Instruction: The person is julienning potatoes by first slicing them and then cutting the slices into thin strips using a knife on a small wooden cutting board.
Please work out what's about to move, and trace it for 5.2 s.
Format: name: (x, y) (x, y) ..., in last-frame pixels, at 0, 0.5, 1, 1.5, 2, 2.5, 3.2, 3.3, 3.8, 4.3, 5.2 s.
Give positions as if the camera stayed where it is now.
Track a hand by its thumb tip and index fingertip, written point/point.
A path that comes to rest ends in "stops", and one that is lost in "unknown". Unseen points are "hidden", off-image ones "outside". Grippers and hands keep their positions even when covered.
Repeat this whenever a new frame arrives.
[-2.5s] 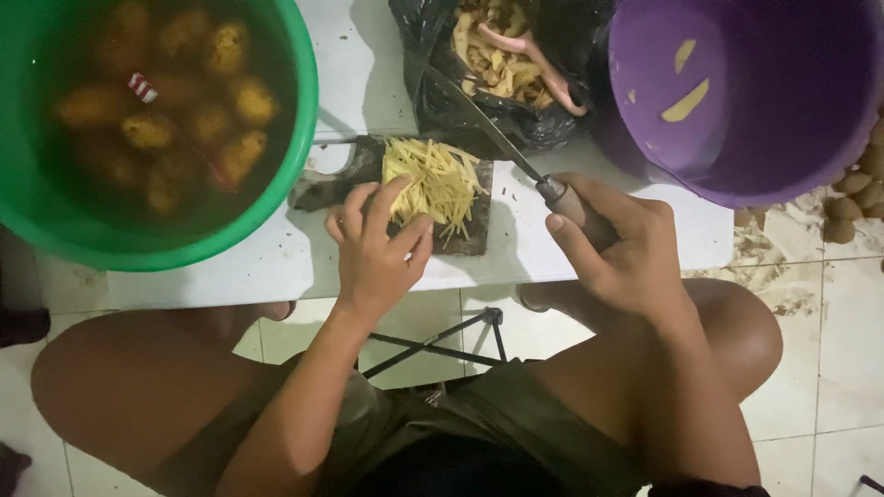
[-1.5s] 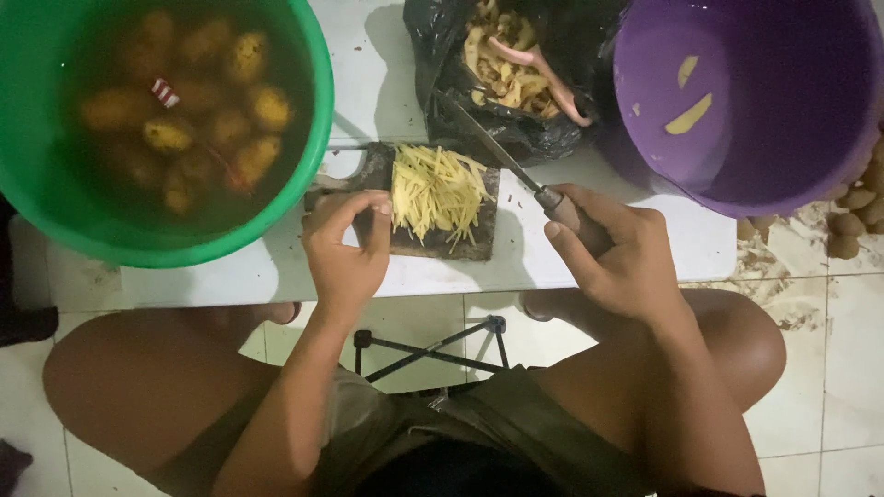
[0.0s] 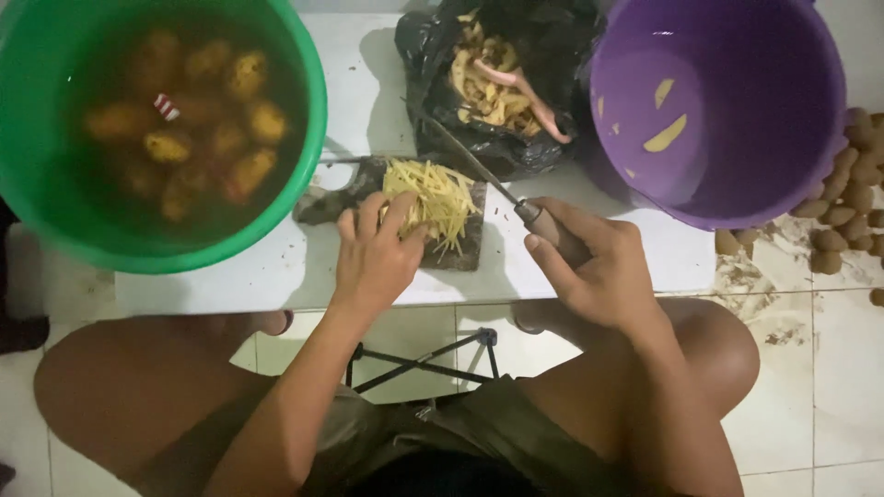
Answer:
left hand: (421, 230)/(418, 238) (423, 227)/(419, 230) (378, 238)/(374, 242) (363, 230)/(363, 217) (432, 242)/(421, 217) (436, 241)/(426, 218) (438, 249)/(421, 229) (439, 245)/(420, 226) (440, 249)/(433, 210) (470, 256)/(454, 200) (463, 254)/(445, 209)

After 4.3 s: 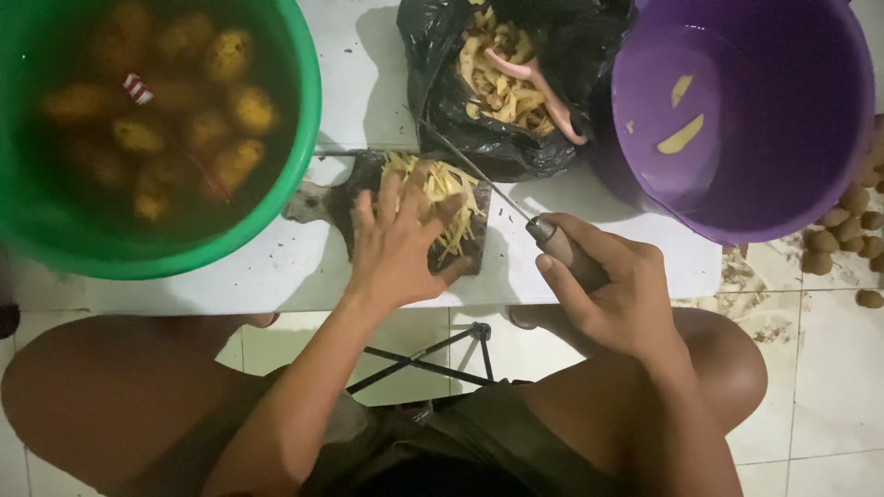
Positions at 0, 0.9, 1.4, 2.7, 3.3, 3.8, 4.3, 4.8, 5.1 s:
kitchen knife: (508, 200) (511, 202) (521, 203) (408, 280) (419, 277) (408, 291) (408, 287) (412, 285) (418, 278)
small potato chunk: hidden hidden (363, 240) (358, 255) (358, 255) (358, 255) (358, 255) (358, 255) (371, 258)
left hand: (473, 263)/(457, 202) (465, 261)/(448, 212) (353, 250)/(358, 224) (346, 260)/(358, 245) (347, 262)/(356, 247) (346, 258)/(355, 246) (340, 266)/(357, 249) (339, 270)/(362, 254) (367, 261)/(375, 251)
right hand: (539, 257)/(542, 219) (546, 258)/(547, 220) (545, 263)/(543, 233) (420, 335)/(430, 299) (431, 326)/(440, 294) (428, 348)/(433, 314) (421, 352)/(433, 315) (423, 352)/(438, 313) (433, 343)/(445, 304)

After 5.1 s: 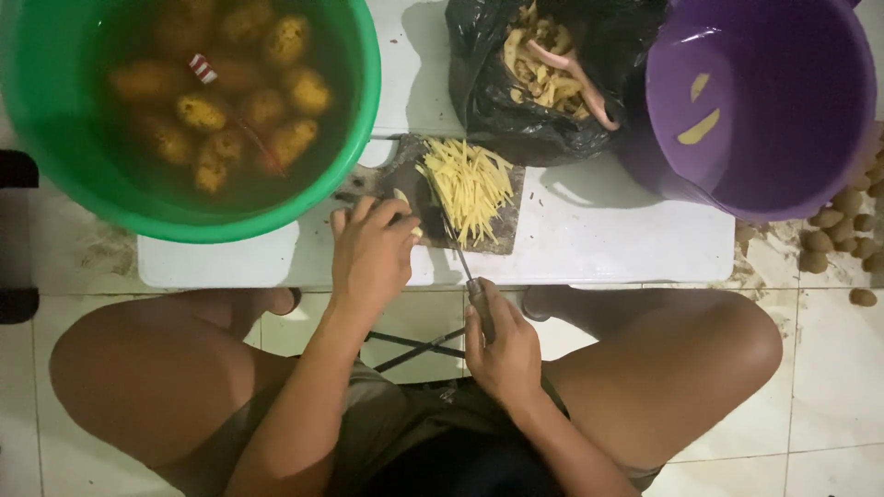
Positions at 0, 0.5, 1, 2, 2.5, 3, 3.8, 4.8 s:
kitchen knife: (459, 253) (442, 266) (448, 253) (450, 246) (451, 249) (454, 252) (452, 256) (446, 253)
left hand: (410, 236)/(417, 227) (397, 221)/(392, 214) (408, 223)/(405, 216) (402, 214)/(405, 207) (404, 214)/(405, 213) (401, 215)/(404, 210) (397, 214)/(403, 210) (392, 218)/(402, 206)
right hand: (473, 313)/(484, 278) (456, 319)/(463, 294) (462, 304)/(470, 276) (477, 294)/(475, 265) (477, 296)/(475, 269) (478, 301)/(478, 274) (475, 304)/(475, 278) (470, 302)/(470, 276)

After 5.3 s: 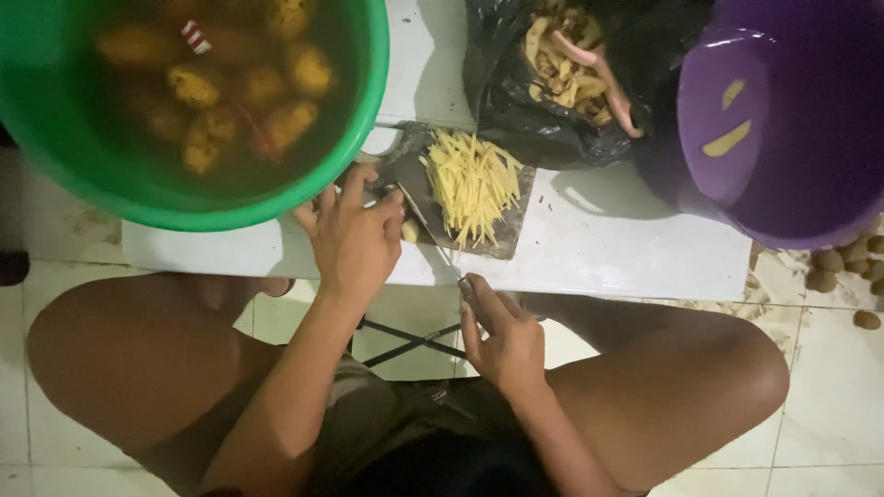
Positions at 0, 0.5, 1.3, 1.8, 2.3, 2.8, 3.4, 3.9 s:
kitchen knife: (445, 254) (457, 259) (443, 251) (463, 260) (459, 262) (462, 259) (498, 243) (497, 255)
left hand: (389, 213)/(401, 203) (394, 211)/(399, 213) (392, 212)/(399, 205) (395, 207)/(397, 205) (386, 199)/(401, 194) (392, 217)/(400, 215) (412, 187)/(422, 175) (430, 211)/(459, 192)
right hand: (465, 307)/(468, 278) (474, 311)/(477, 285) (465, 302)/(467, 273) (478, 310)/(484, 287) (475, 316)/(480, 289) (473, 309)/(478, 283) (501, 297)/(511, 270) (510, 300)/(512, 275)

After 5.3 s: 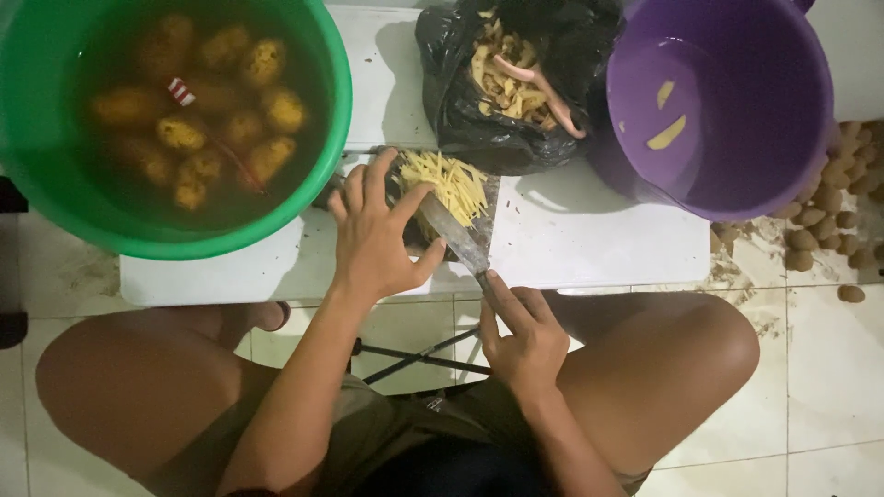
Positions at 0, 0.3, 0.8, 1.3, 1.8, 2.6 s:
kitchen knife: (472, 257) (484, 252) (494, 247) (486, 249) (485, 250) (479, 253)
left hand: (437, 245)/(429, 193) (396, 221)/(399, 190) (396, 216)/(400, 209) (382, 225)/(378, 223) (383, 203)/(380, 203) (374, 243)/(375, 232)
right hand: (490, 298)/(488, 276) (500, 299)/(506, 273) (499, 297)/(510, 266) (494, 298)/(505, 268) (493, 298)/(504, 269) (487, 300)/(495, 270)

